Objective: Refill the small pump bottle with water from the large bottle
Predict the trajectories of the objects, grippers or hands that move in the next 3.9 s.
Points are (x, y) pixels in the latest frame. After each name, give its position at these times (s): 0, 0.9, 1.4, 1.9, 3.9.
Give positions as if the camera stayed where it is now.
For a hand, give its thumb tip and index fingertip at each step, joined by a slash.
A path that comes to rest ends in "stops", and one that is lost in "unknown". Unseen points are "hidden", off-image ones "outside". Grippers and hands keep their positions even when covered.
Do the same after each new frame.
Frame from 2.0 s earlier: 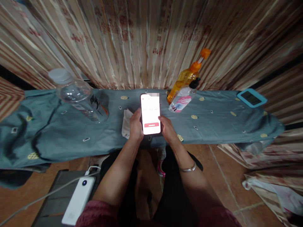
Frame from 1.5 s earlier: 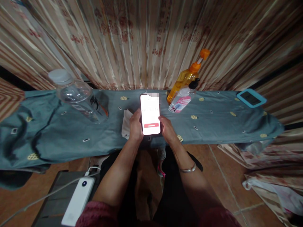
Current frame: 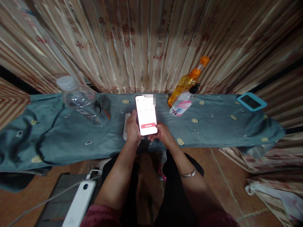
smartphone: (146, 115) (147, 115) (147, 116) (146, 116) (154, 119)
right hand: (151, 123)/(146, 125) (152, 125)/(147, 126) (153, 125)/(147, 126) (153, 125)/(147, 126) (158, 116)/(154, 117)

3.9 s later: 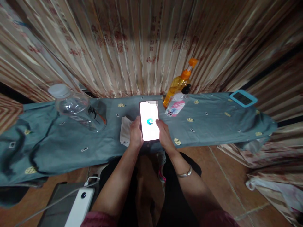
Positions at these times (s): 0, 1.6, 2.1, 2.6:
right hand: (153, 118)/(150, 119) (149, 122)/(147, 119) (148, 124)/(147, 120) (152, 120)/(150, 120)

